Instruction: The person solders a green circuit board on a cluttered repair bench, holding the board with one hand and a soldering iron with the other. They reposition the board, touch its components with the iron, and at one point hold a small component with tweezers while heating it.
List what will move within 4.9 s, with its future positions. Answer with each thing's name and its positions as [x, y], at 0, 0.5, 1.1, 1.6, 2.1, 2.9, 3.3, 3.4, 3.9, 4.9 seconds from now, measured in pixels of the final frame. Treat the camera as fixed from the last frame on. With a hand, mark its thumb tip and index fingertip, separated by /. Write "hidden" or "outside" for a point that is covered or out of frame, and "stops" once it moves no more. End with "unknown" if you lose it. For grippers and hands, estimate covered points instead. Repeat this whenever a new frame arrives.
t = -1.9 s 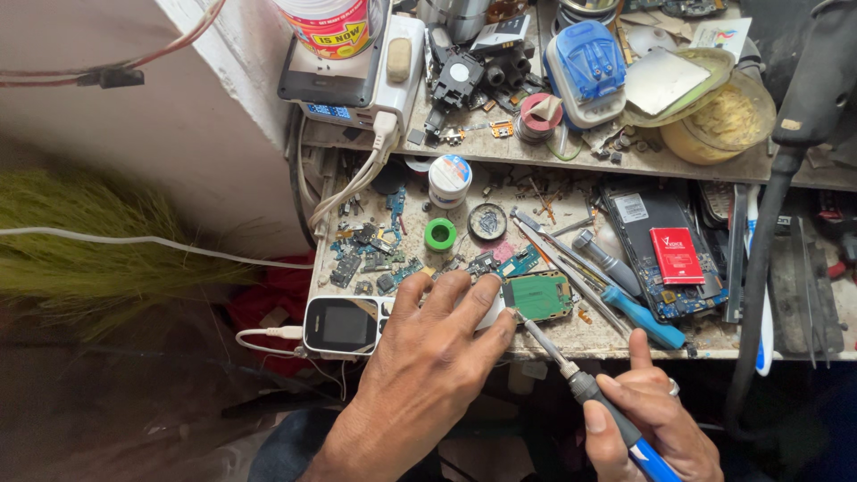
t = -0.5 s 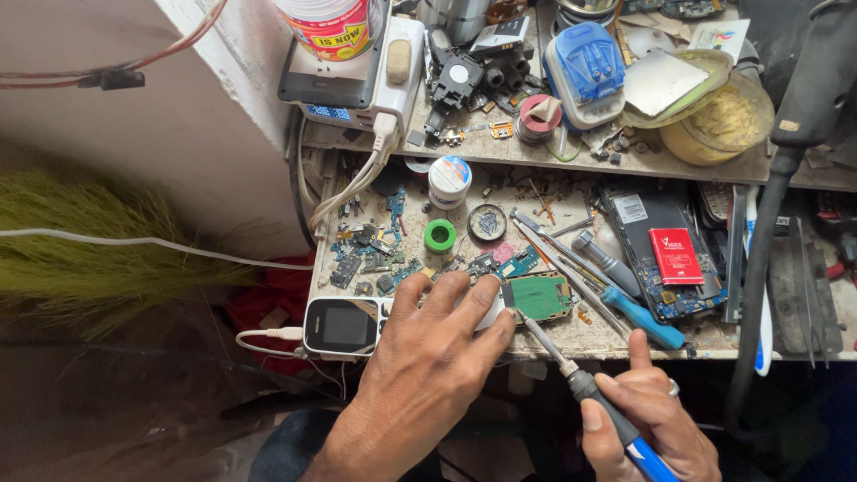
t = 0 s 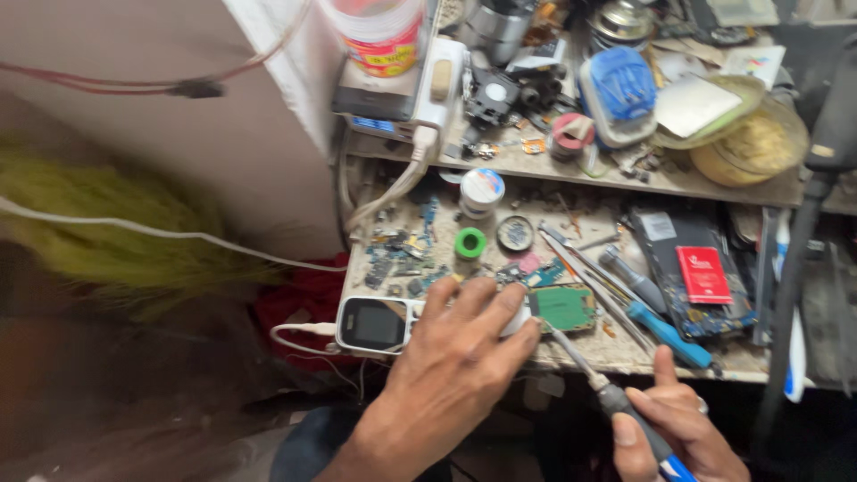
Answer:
blue and grey soldering iron: [625, 411] [636, 408] [628, 426] [623, 431] [626, 430] [621, 425] [621, 425] [625, 425] [626, 434] outside
green circuit board with white screen: [549, 308] [544, 316] [547, 318] [549, 317] [551, 316] [551, 314] [551, 314] [551, 314] [549, 319] [540, 350]
left hand: [514, 353]/[531, 321] [508, 359]/[523, 332] [509, 363]/[528, 328] [511, 366]/[530, 329] [512, 363]/[531, 329] [511, 362]/[533, 325] [511, 359]/[533, 325] [511, 360]/[533, 324] [509, 364]/[532, 327] [649, 422]/[682, 387]
right hand: [625, 411]/[633, 401] [638, 411]/[645, 400] [622, 421]/[631, 410] [610, 424]/[625, 404] [613, 424]/[628, 404] [608, 419]/[625, 400] [606, 420]/[623, 401] [611, 420]/[628, 400] [615, 427]/[631, 408] outside

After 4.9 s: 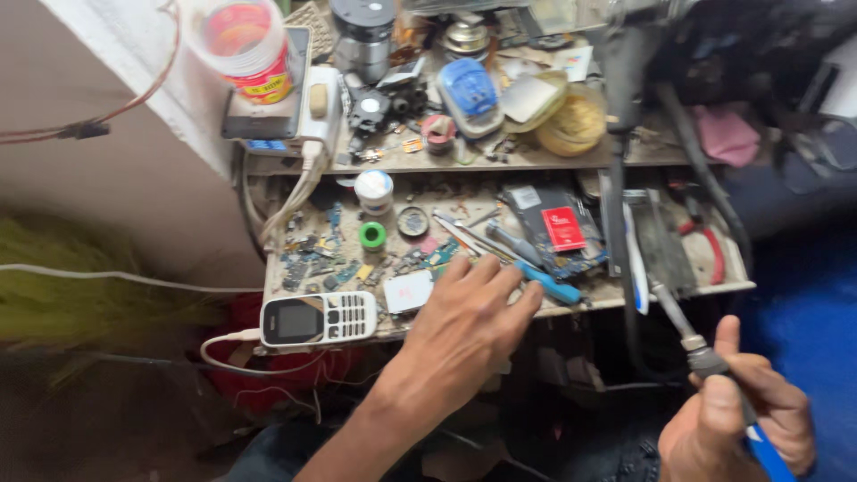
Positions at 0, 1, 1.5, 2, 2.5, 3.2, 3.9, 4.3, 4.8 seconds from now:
blue and grey soldering iron: [718, 380] [599, 371] [544, 367] [522, 356] [519, 356] [516, 355] stops
metal tweezers: [666, 244] [671, 192] [374, 298] [403, 298] [413, 288] [414, 291] stops
green circuit board with white screen: [418, 289] [418, 289] [418, 289] [418, 289] [436, 272] stops
left hand: [518, 319]/[536, 287] [654, 273]/[669, 217] [409, 301]/[412, 271] [419, 290]/[407, 269] [423, 285]/[403, 271] [426, 285]/[408, 275] stops

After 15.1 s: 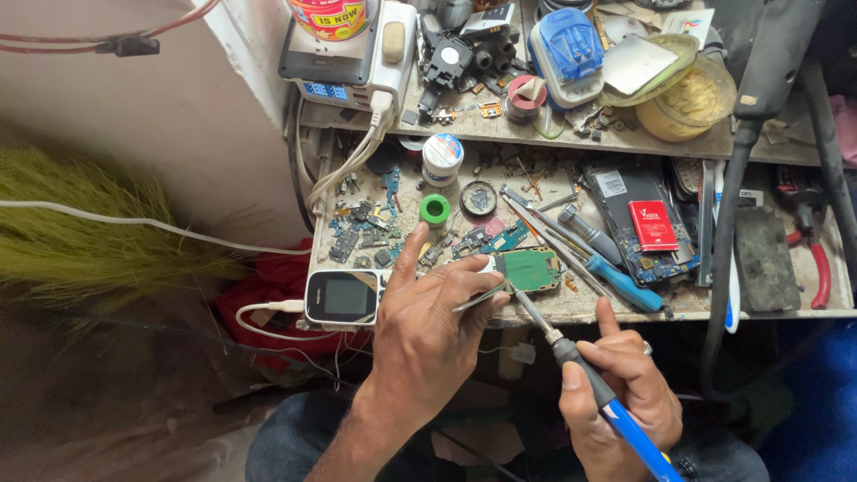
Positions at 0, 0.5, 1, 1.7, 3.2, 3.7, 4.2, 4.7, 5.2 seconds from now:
blue and grey soldering iron: [589, 378] [588, 379] [583, 377] [682, 375] [731, 410] stops
metal tweezers: [479, 299] [479, 300] [476, 300] [398, 319] [462, 236] [479, 206] [471, 202] [464, 196] [460, 182]
green circuit board with white screen: [513, 272] [512, 273] [510, 273] [501, 285] stops
left hand: [501, 293]/[491, 279] [502, 293]/[490, 278] [500, 293]/[488, 276] [446, 299]/[415, 292] [498, 251]/[475, 231] [507, 219]/[487, 209] [496, 216]/[479, 201] [491, 212]/[468, 199] [491, 202]/[462, 191]
right hand: [569, 361]/[582, 347] [566, 363]/[581, 347] [564, 362]/[578, 346] [686, 365]/[680, 352] [736, 401]/[716, 380] [729, 393]/[712, 374] [731, 390]/[717, 373] stops

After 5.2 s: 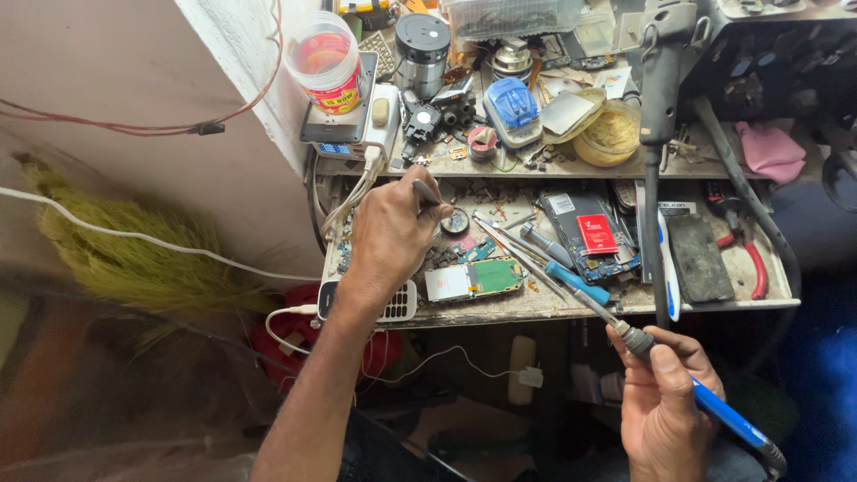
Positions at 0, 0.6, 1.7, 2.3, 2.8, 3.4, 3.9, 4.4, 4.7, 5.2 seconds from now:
blue and grey soldering iron: [663, 364] [655, 366] [558, 358] [566, 355] [578, 355] [587, 361] [561, 358] [583, 364] [559, 370] [588, 362]
metal tweezers: [427, 193] [414, 205] [435, 293] [429, 292] [436, 289] [431, 342] [435, 368] [416, 361] [393, 347] [344, 271]
left hand: [452, 207]/[429, 200] [447, 215]/[424, 208] [463, 296]/[443, 288] [454, 296]/[435, 284] [463, 289]/[449, 280] [454, 349]/[433, 332] [454, 379]/[433, 359] [437, 369]/[416, 350] [419, 350]/[395, 335] [375, 271]/[350, 264]
right hand: [662, 349]/[654, 334] [656, 353]/[645, 337] [531, 342]/[541, 327] [542, 339]/[551, 324] [555, 342]/[564, 324] [561, 354]/[567, 317] [524, 366]/[535, 323] [545, 366]/[570, 333] [547, 365]/[546, 353] [568, 352]/[570, 314]

